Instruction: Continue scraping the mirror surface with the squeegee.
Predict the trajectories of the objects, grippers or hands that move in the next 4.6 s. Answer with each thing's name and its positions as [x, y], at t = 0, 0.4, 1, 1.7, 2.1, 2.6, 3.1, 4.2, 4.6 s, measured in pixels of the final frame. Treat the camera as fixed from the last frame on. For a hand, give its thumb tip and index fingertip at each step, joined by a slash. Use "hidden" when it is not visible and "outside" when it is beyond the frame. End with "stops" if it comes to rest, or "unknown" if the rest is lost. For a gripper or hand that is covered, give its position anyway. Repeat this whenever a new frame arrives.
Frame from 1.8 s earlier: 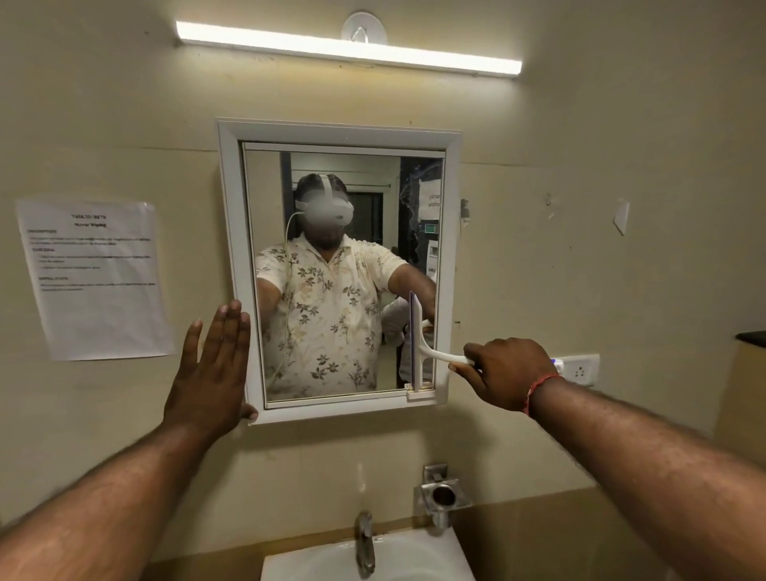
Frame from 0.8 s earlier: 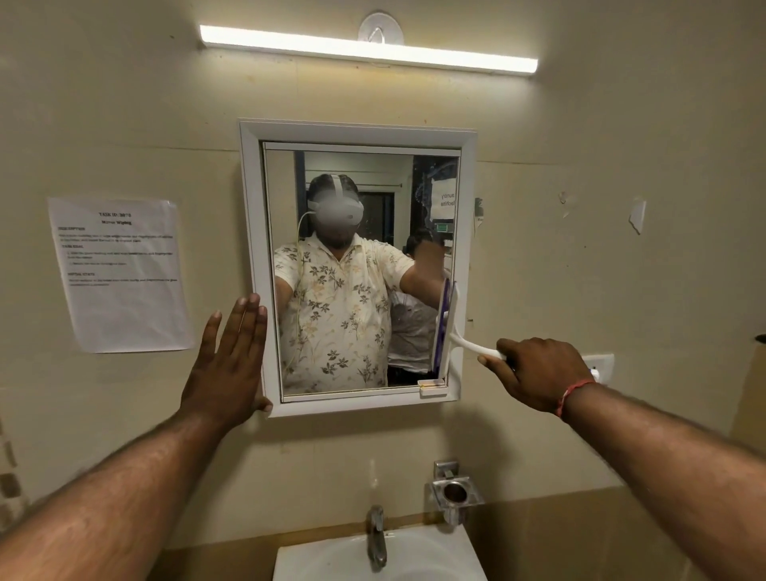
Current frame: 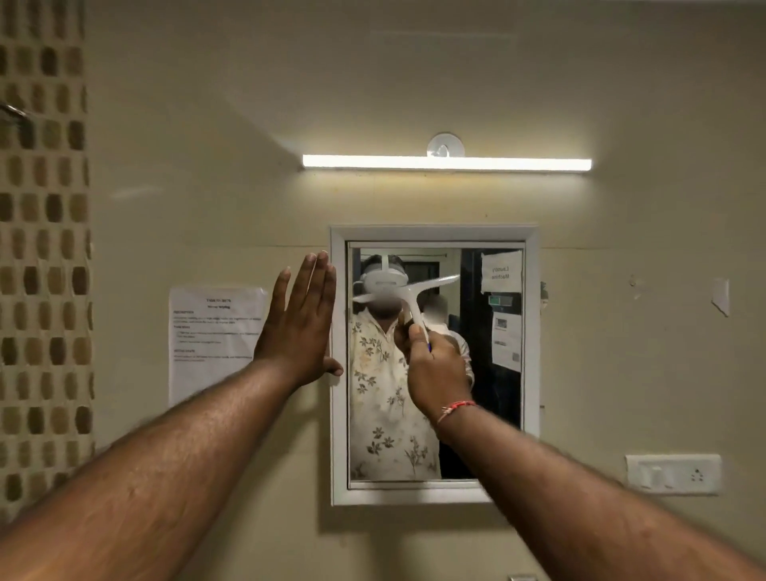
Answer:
white squeegee with blue grip: [415, 311] [404, 273] [404, 268] [406, 278] [403, 315] [402, 361] [403, 404] [403, 496] [403, 508]
left hand: [350, 370]/[324, 263] [347, 354]/[329, 249] [339, 358]/[327, 256] [340, 359]/[327, 258] [342, 372]/[328, 272] [339, 430]/[329, 324] [340, 445]/[329, 340] [338, 521]/[331, 417] [337, 532]/[330, 424]
right hand: [417, 323]/[404, 343] [403, 282]/[388, 302] [399, 270]/[388, 298] [400, 290]/[390, 310] [402, 333]/[397, 336] [401, 377]/[391, 383] [403, 422]/[392, 435] [402, 520]/[392, 544] [401, 531]/[392, 554]

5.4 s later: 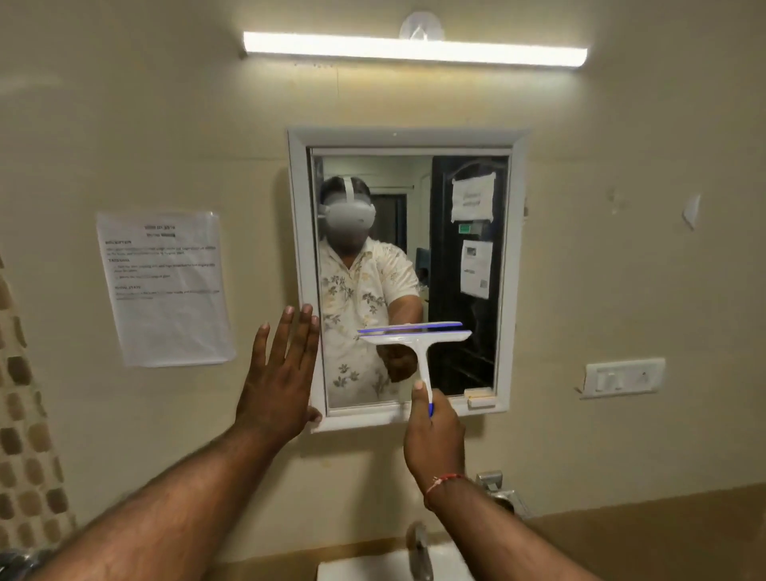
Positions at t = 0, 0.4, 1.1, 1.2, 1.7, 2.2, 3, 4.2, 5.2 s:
white squeegee with blue grip: [423, 361] [470, 209] [470, 170] [469, 170] [469, 193] [467, 241] [464, 353] [497, 406] [348, 219]
left hand: [321, 418]/[309, 315] [348, 296]/[321, 174] [333, 278]/[295, 143] [333, 278]/[293, 143] [335, 290]/[288, 171] [330, 337]/[294, 221] [317, 419]/[302, 304] [319, 455]/[305, 345] [321, 299]/[287, 181]
right hand: [422, 381]/[409, 411] [469, 219]/[449, 247] [471, 178]/[453, 204] [471, 178]/[453, 203] [471, 199]/[452, 223] [469, 251]/[452, 274] [466, 368]/[454, 397] [495, 425]/[484, 462] [355, 215]/[387, 224]

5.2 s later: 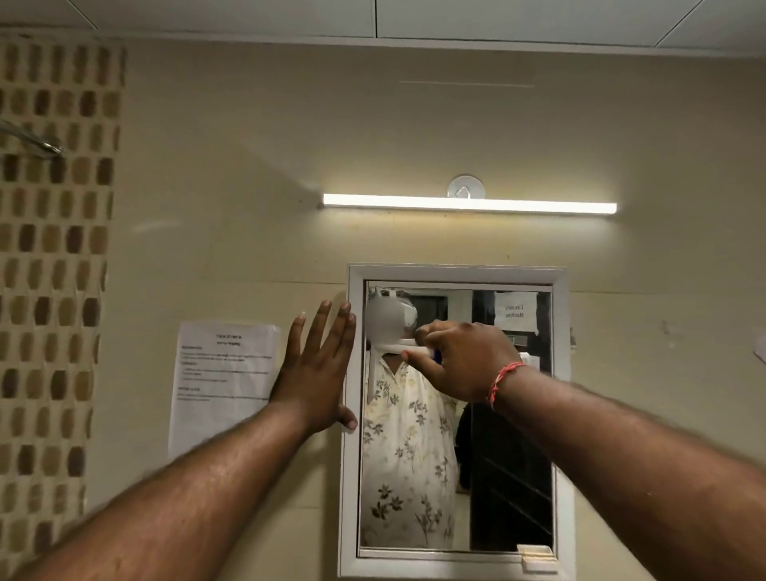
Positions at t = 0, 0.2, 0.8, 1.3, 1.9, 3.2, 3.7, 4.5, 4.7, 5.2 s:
white squeegee with blue grip: [395, 349] [392, 352] [423, 347] [516, 356] [560, 365] [392, 402] [454, 416] [559, 432] [542, 439] [426, 491]
left hand: [362, 422]/[344, 310] [360, 423]/[344, 312] [360, 422]/[341, 315] [408, 432]/[395, 315] [407, 449]/[394, 325] [361, 464]/[346, 345] [357, 476]/[347, 356] [349, 542]/[346, 395] [350, 547]/[347, 401] [351, 567]/[343, 434]
right hand: [402, 348]/[431, 353] [399, 351]/[426, 355] [431, 351]/[446, 346] [532, 357]/[542, 362] [575, 367]/[618, 390] [399, 407]/[418, 397] [467, 425]/[480, 409] [577, 441]/[616, 457] [565, 448]/[595, 458] [440, 500]/[475, 507]

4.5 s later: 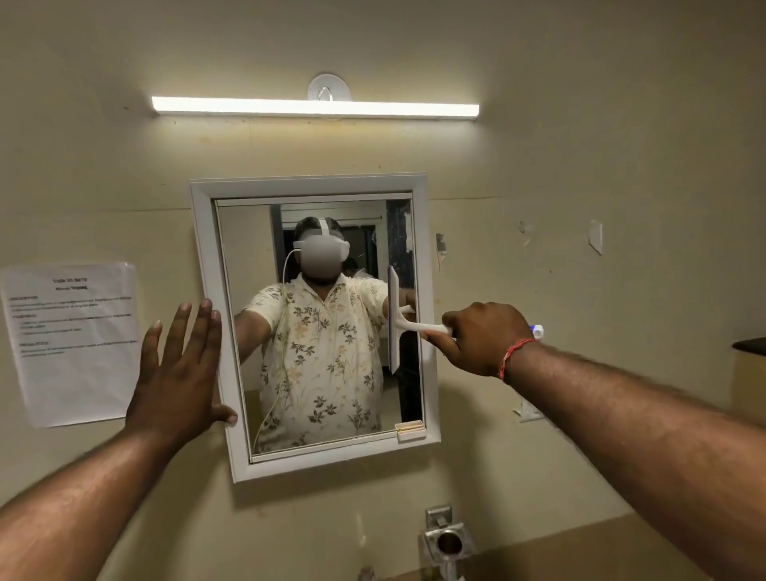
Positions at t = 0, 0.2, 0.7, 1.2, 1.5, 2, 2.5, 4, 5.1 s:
white squeegee with blue grip: [414, 326] [398, 334] [298, 396] [268, 418] [266, 417] [272, 415] [347, 406] [373, 247] [362, 215]
left hand: [229, 452]/[211, 323] [231, 456]/[213, 328] [237, 472]/[211, 359] [240, 471]/[213, 366] [241, 470]/[212, 366] [237, 472]/[212, 370] [235, 480]/[211, 366] [234, 333]/[183, 210] [233, 327]/[184, 203]
right hand: [426, 330]/[460, 339] [414, 338]/[443, 342] [309, 400]/[345, 401] [276, 420]/[314, 423] [275, 418]/[312, 419] [280, 418]/[318, 418] [360, 411]/[388, 415] [379, 252]/[369, 286] [365, 216]/[358, 244]

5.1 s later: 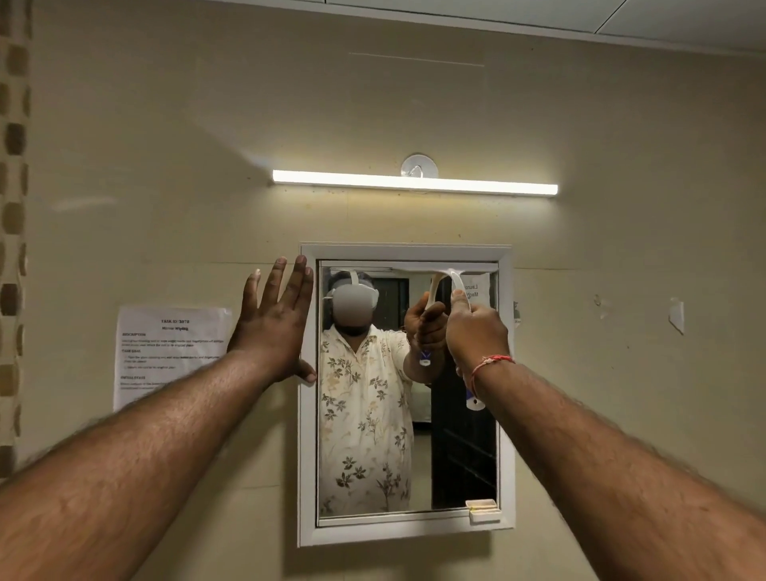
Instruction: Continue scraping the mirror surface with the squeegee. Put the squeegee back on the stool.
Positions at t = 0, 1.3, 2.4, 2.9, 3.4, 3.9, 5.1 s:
white squeegee with blue grip: [458, 285] [460, 408] [464, 548] [465, 560] outside outside outside
left hand: [324, 382]/[299, 264] [313, 502]/[303, 381] outside/[298, 485] outside/[295, 503] outside/[285, 535] outside outside
right hand: [463, 286]/[450, 311] [463, 423]/[451, 454] [471, 567]/outside outside outside outside outside

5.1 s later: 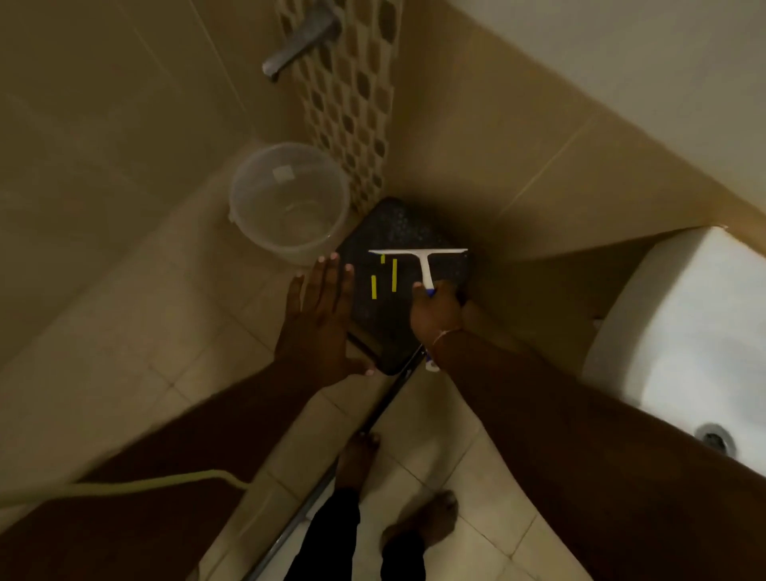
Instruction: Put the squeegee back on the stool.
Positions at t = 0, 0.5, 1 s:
white squeegee with blue grip: [426, 271] [411, 258] [408, 257]
left hand: [381, 374]/[344, 262] [373, 381]/[336, 290] [379, 374]/[343, 283]
right hand: [415, 287]/[425, 291] [402, 274]/[414, 277] [402, 286]/[421, 284]

